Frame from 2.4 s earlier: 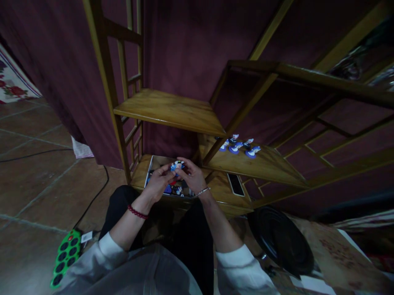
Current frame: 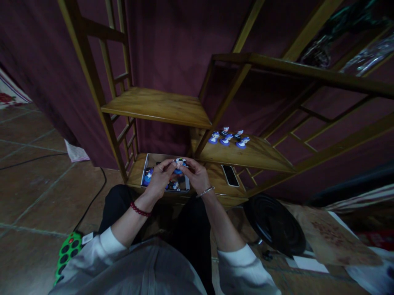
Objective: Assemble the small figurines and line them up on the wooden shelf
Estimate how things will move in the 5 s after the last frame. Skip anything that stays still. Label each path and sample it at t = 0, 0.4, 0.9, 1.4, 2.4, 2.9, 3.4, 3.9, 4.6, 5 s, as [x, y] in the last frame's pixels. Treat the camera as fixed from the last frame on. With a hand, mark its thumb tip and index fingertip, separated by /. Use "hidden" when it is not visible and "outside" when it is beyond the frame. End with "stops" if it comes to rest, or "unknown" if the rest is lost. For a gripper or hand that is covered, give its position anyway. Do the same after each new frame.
small cartoon figurine with light blue base: [180, 165] [178, 162] [177, 162] [179, 160] [193, 165] [216, 166] [233, 166] [249, 166] [263, 161] [265, 160]
left hand: [179, 163]/[180, 161] [178, 161]/[177, 159] [176, 160]/[177, 159] [177, 160]/[177, 157] [196, 175]/[192, 158] [217, 175]/[214, 162] [234, 175]/[236, 166] [249, 174]/[250, 166] [253, 168]/[260, 163] [255, 166]/[262, 162]
right hand: [179, 166]/[179, 159] [179, 166]/[178, 158] [177, 167]/[178, 156] [179, 165]/[180, 154] [194, 168]/[193, 161] [218, 170]/[217, 158] [233, 174]/[235, 163] [251, 174]/[253, 163] [262, 167]/[264, 158] [264, 166]/[266, 158]

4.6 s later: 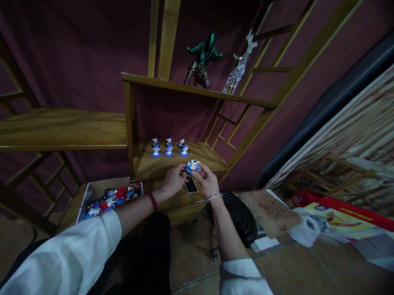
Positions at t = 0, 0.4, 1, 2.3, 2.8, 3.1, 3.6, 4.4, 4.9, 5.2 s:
small cartoon figurine with light blue base: [193, 166] [195, 165] [190, 167] [100, 185] [87, 185] [83, 186] [82, 185] [93, 182] [103, 183] [113, 185]
left hand: [187, 175]/[192, 168] [189, 172]/[194, 167] [188, 172]/[189, 166] [90, 196]/[96, 184] [76, 195]/[83, 183] [73, 196]/[77, 184] [72, 195]/[76, 184] [86, 192]/[89, 182] [91, 193]/[96, 185] [104, 195]/[108, 185]
right hand: [192, 173]/[195, 163] [194, 171]/[197, 162] [193, 170]/[191, 164] [108, 185]/[109, 181] [90, 187]/[96, 176] [85, 187]/[91, 179] [84, 187]/[90, 179] [96, 189]/[102, 174] [104, 195]/[112, 179] [116, 195]/[121, 181]

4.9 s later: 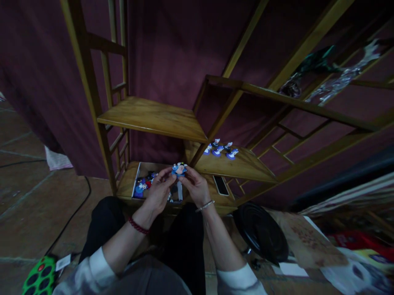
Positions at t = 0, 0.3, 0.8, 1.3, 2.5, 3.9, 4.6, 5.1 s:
small cartoon figurine with light blue base: [180, 170] [188, 173] [193, 176] [191, 176] [202, 177] [237, 183] [250, 181] [256, 176]
left hand: [177, 176]/[174, 170] [187, 180]/[184, 172] [192, 184]/[188, 172] [191, 183]/[187, 173] [203, 184]/[198, 174] [235, 190]/[236, 182] [241, 187]/[247, 182] [243, 183]/[251, 177]
right hand: [179, 179]/[182, 167] [189, 182]/[190, 171] [195, 178]/[193, 173] [192, 178]/[192, 172] [204, 180]/[203, 173] [237, 192]/[238, 180] [250, 188]/[251, 178] [256, 182]/[257, 174]

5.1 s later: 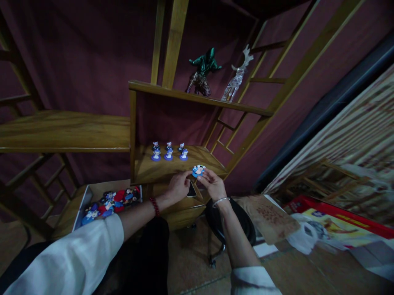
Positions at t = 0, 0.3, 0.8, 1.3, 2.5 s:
small cartoon figurine with light blue base: [198, 171] [199, 168] [201, 163] [200, 156] hidden
left hand: [187, 181]/[195, 173] [190, 180]/[198, 172] [195, 177]/[200, 169] [201, 172]/[200, 162] [205, 166]/[199, 160]
right hand: [198, 177]/[201, 169] [199, 174]/[201, 166] [199, 168]/[202, 163] [199, 159]/[202, 155] unknown

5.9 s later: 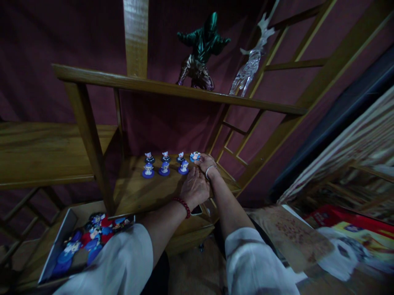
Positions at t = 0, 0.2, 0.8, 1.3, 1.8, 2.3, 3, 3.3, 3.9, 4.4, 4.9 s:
left hand: [208, 182]/[203, 174] [209, 182]/[202, 173] [207, 184]/[203, 178] [207, 201]/[211, 200] [195, 226]/[206, 217] [171, 248]/[184, 235] [121, 275]/[135, 257] [106, 275]/[120, 257] [97, 272]/[111, 256] [94, 268]/[110, 258] [96, 260]/[109, 245]
right hand: [194, 162]/[196, 157] [194, 162]/[195, 157] [199, 162]/[200, 156] [204, 175]/[203, 173] [195, 195]/[191, 191] [167, 224]/[163, 218] [118, 251]/[110, 249] [107, 253]/[96, 253] [107, 252]/[97, 252] [111, 250]/[104, 249] [116, 247]/[114, 238]

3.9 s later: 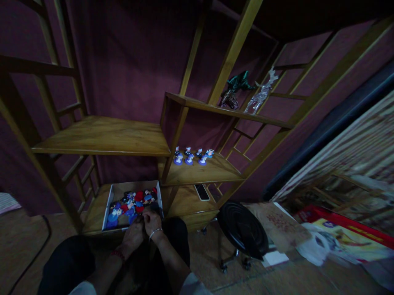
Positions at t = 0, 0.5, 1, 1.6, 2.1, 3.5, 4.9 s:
left hand: [143, 227]/[149, 220] [139, 226]/[148, 222] [139, 221]/[145, 214] [136, 221]/[141, 211] [136, 221]/[141, 213] unknown
right hand: [147, 216]/[140, 216] [148, 216]/[143, 215] [150, 215]/[147, 210] stops

